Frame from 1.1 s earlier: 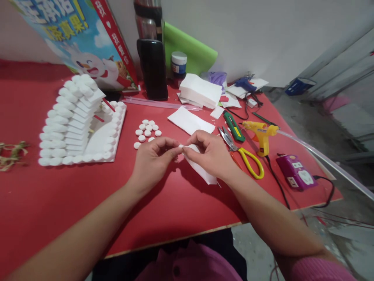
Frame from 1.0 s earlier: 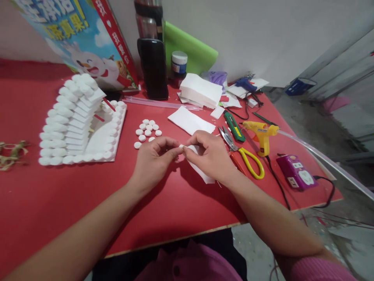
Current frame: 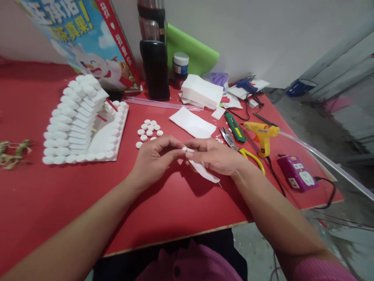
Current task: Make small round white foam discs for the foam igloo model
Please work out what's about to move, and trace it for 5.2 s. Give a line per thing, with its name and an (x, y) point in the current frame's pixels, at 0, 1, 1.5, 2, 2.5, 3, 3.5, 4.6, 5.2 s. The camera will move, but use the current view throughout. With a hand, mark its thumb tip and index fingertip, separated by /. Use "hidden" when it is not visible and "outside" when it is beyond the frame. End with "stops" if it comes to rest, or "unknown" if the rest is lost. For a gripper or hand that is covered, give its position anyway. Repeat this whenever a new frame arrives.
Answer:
white tissue paper piece: (200, 167) (199, 167) (192, 169) (199, 166) (195, 165) (195, 159) (195, 163) (194, 165) (199, 169)
right hand: (184, 156)/(181, 152) (184, 148)/(187, 152) (181, 147)/(184, 151) (186, 147)/(185, 151) (184, 148)/(189, 150) (187, 163)/(184, 146) (185, 156)/(187, 142) (188, 144)/(190, 144) (187, 136)/(178, 152)

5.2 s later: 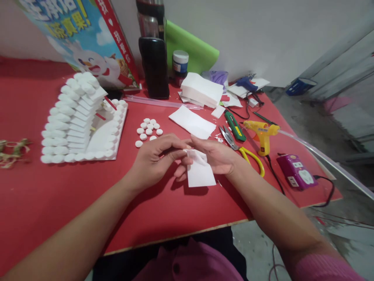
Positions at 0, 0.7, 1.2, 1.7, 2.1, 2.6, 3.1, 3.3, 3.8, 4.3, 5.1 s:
white tissue paper piece: (199, 168) (205, 164) (188, 149) (190, 150) (193, 145) (185, 149) (181, 144) (196, 163) (200, 161) (184, 145) (183, 146)
left hand: (184, 150)/(189, 152) (182, 146)/(184, 148) (180, 143)/(182, 145) (183, 147)/(185, 149) (181, 144)/(182, 146) (188, 151)/(182, 149) (185, 146)/(182, 147) (184, 145)/(181, 145) (184, 147)/(182, 147) (184, 145)/(180, 144) (190, 149)/(188, 144)
right hand: (187, 135)/(178, 150) (181, 147)/(186, 157) (182, 147)/(183, 156) (186, 148)/(185, 156) (183, 143)/(187, 150) (186, 152)/(185, 158) (184, 149)/(187, 156) (185, 143)/(185, 150) (186, 144)/(183, 152) (185, 147)/(186, 158) (185, 146)/(186, 155)

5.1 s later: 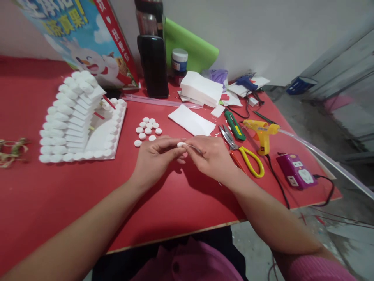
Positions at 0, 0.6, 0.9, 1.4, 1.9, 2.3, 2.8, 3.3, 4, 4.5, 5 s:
white tissue paper piece: (182, 145) (183, 144) (183, 142) (198, 153) (194, 152) (187, 143) (182, 148) (191, 154) (192, 149) (180, 143) (179, 148)
left hand: (189, 148)/(187, 144) (183, 145)/(188, 145) (182, 145)/(185, 145) (181, 144)/(182, 144) (182, 145)/(182, 144) (182, 143)/(179, 144) (187, 151)/(184, 147) (184, 148)/(183, 146) (182, 147)/(181, 143) (183, 145)/(180, 143) (187, 155)/(179, 150)
right hand: (184, 146)/(185, 154) (186, 144)/(185, 151) (186, 145)/(186, 149) (193, 126)/(180, 143) (184, 141)/(183, 149) (183, 143)/(187, 151) (186, 150)/(183, 157) (186, 137)/(186, 150) (186, 137)/(182, 149) (183, 145)/(186, 151) (186, 152)/(185, 158)

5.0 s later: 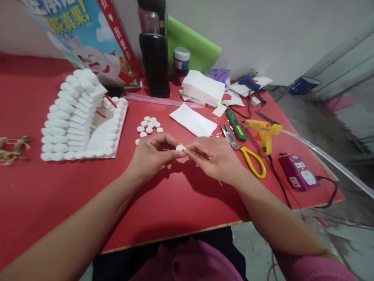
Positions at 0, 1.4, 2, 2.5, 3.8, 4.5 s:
white tissue paper piece: (181, 148) (183, 144) (183, 143) (184, 146) (183, 140) (181, 148)
left hand: (188, 154)/(180, 149) (187, 146)/(187, 144) (188, 146)/(186, 144) (188, 150)/(187, 148) (183, 143)/(183, 141) (191, 153)/(179, 151)
right hand: (187, 151)/(187, 158) (189, 148)/(187, 154) (188, 146)/(190, 151) (189, 150)/(187, 153) (184, 144)/(183, 148) (188, 152)/(186, 159)

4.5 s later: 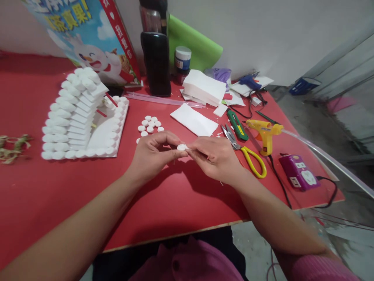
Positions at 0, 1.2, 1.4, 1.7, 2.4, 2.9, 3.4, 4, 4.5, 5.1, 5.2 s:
left hand: (192, 152)/(181, 150) (188, 149)/(186, 146) (188, 148)/(186, 146) (186, 146)/(185, 144) (185, 146)/(184, 144) (190, 151)/(182, 147) (185, 147)/(182, 143) (184, 145)/(185, 142) (186, 146)/(185, 142) (188, 147)/(179, 144) (188, 149)/(178, 145)
right hand: (189, 151)/(187, 159) (190, 148)/(194, 149) (191, 148)/(192, 151) (193, 145)/(193, 146) (183, 145)/(188, 145) (192, 149)/(191, 156) (188, 144)/(186, 151) (186, 145)/(184, 152) (184, 149)/(179, 146) (190, 145)/(186, 151) (190, 147)/(187, 151)

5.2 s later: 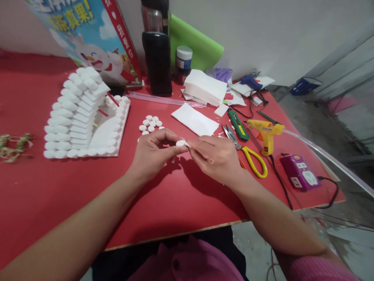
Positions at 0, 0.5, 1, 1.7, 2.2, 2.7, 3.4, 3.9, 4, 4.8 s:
left hand: (189, 148)/(179, 145) (195, 153)/(179, 147) (191, 149)/(189, 146) (186, 142)/(185, 141) (190, 145)/(187, 145) (189, 143)/(185, 148) (189, 144)/(185, 146) (193, 151)/(190, 151) (193, 152)/(189, 151) (189, 146)/(189, 143)
right hand: (191, 146)/(188, 151) (192, 149)/(189, 154) (191, 147)/(190, 154) (188, 143)/(186, 149) (187, 143)/(193, 145) (191, 147)/(190, 136) (193, 136)/(194, 133) (188, 145)/(191, 146) (187, 147)/(192, 147) (187, 147)/(190, 149)

